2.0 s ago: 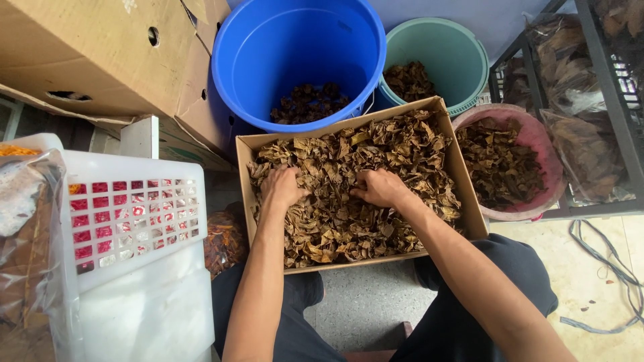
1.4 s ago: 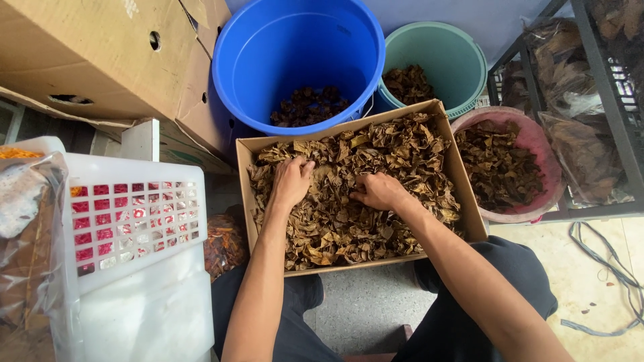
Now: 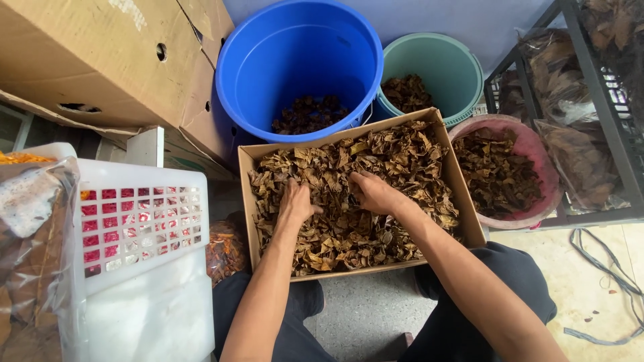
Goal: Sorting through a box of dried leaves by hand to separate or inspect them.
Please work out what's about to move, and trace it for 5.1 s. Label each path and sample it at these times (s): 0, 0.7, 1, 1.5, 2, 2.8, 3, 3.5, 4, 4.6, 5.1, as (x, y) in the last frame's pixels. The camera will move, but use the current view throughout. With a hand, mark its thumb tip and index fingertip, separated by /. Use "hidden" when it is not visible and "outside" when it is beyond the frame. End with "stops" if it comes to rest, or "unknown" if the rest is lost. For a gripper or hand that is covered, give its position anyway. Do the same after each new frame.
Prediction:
left hand: (319, 209)/(306, 188) (323, 178)/(312, 189) (318, 191)/(318, 186) (331, 172)/(321, 195) (322, 178)/(320, 193) (322, 172)/(327, 175) (332, 176)/(322, 195) (324, 181)/(321, 196) (327, 195)/(332, 182) (335, 182)/(327, 191) (330, 177)/(323, 199)
right hand: (355, 195)/(351, 180) (347, 185)/(351, 189) (350, 190)/(351, 186) (340, 174)/(364, 193) (348, 183)/(346, 175) (348, 182)/(345, 183) (341, 182)/(355, 189) (356, 182)/(358, 178) (374, 191)/(354, 179) (352, 196)/(359, 193) (348, 185)/(365, 205)

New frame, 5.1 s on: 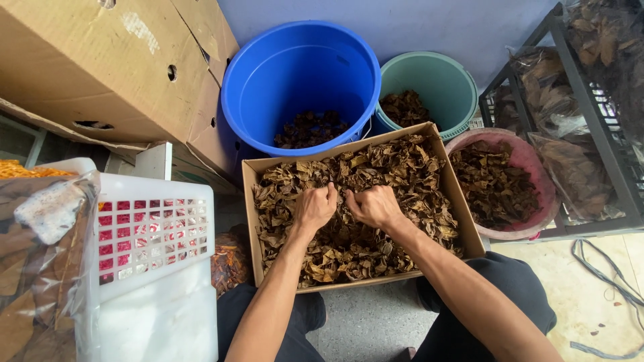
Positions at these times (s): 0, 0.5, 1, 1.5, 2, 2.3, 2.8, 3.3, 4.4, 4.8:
left hand: (332, 187)/(325, 208) (316, 205)/(325, 189) (330, 195)/(325, 201) (332, 189)/(333, 191) (332, 197)/(332, 204) (336, 192)/(324, 213) (323, 182)/(318, 198) (291, 160)/(299, 144) (303, 197)/(308, 194) (311, 189)/(316, 186)
right hand: (350, 194)/(367, 214) (368, 205)/(355, 191) (349, 204)/(354, 199) (356, 200)/(353, 190) (339, 214)/(361, 214) (340, 206)/(365, 216) (338, 212)/(350, 209) (343, 164)/(340, 155) (381, 195)/(376, 179) (363, 204)/(355, 188)

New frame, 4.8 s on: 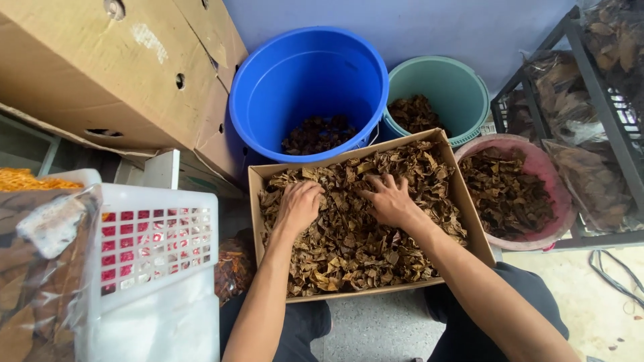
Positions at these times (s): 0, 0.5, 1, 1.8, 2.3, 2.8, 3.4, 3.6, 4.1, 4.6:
left hand: (317, 194)/(322, 191) (323, 194)/(327, 193) (321, 193)/(326, 193) (307, 220)/(307, 207) (303, 183)/(313, 180) (303, 221)/(307, 209) (316, 193)/(317, 188) (307, 182)/(318, 174) (308, 186)/(315, 187) (318, 185)/(312, 187)
right hand: (369, 209)/(362, 194) (367, 199)/(367, 191) (376, 187)/(367, 188) (364, 196)/(382, 202) (362, 199)/(380, 204) (362, 197)/(375, 207) (374, 180)/(380, 186) (387, 172)/(386, 176) (387, 206)/(396, 202) (392, 182)/(398, 188)

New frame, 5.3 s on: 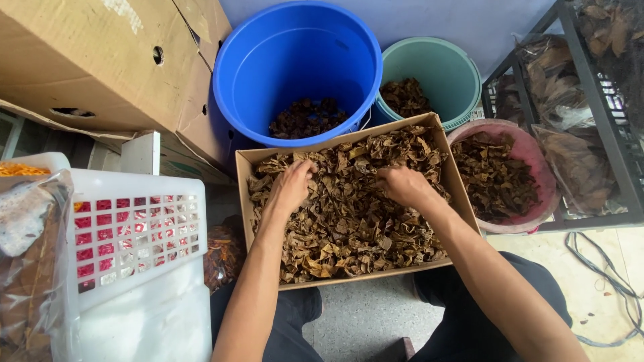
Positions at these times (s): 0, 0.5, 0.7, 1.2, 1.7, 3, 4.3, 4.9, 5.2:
left hand: (310, 177)/(315, 173) (320, 170)/(309, 189) (314, 167)/(306, 191) (316, 171)/(307, 196) (316, 185)/(309, 191) (315, 171)/(321, 175) (312, 163)/(312, 181) (290, 166)/(299, 151) (295, 135)/(299, 145)
right hand: (383, 187)/(380, 182) (379, 184)/(384, 179) (387, 175)/(387, 160) (372, 173)/(394, 193) (374, 193)/(364, 173) (357, 182)/(359, 179) (359, 172)/(374, 189) (373, 176)/(361, 149) (336, 148)/(340, 151)

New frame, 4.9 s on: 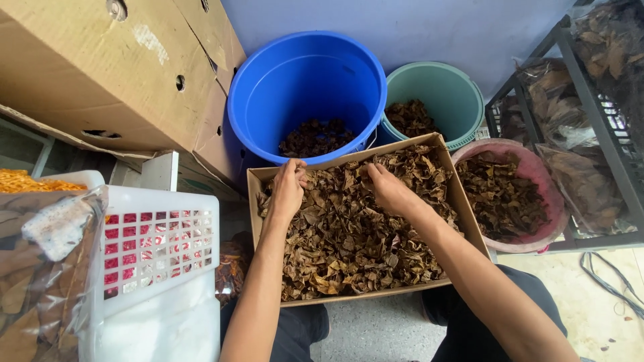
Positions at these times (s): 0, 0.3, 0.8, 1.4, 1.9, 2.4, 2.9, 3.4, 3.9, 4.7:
left hand: (296, 180)/(305, 166) (301, 150)/(305, 160) (310, 129)/(304, 127) (317, 163)/(321, 145) (320, 204)/(325, 202) stops
right hand: (377, 189)/(365, 163) (340, 162)/(344, 165) (322, 132)/(329, 127) (360, 177)/(360, 148) (386, 214)/(381, 199) (401, 208)/(388, 192) (371, 219)/(369, 208) (374, 236)/(376, 229) (369, 214)/(368, 209) (368, 190)/(384, 199)

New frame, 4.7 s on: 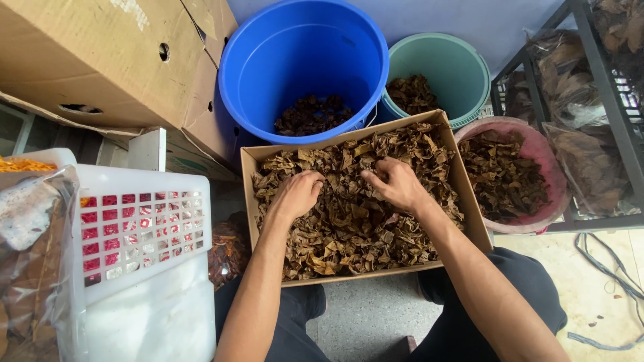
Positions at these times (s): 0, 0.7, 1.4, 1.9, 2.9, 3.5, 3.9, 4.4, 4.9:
left hand: (317, 185)/(321, 181) (317, 185)/(320, 180) (318, 186)/(321, 182) (319, 187)/(322, 184) (317, 187)/(320, 183) (316, 188)/(321, 184) (317, 194)/(323, 187) (335, 215)/(334, 197) (318, 178)/(322, 185)
right hand: (368, 173)/(385, 182) (369, 209)/(369, 199) (370, 179)/(389, 186) (378, 208)/(383, 196) (391, 174)/(378, 167) (381, 176)/(379, 166) (381, 163)/(395, 191) (379, 168)/(391, 194) (375, 175)/(390, 197)

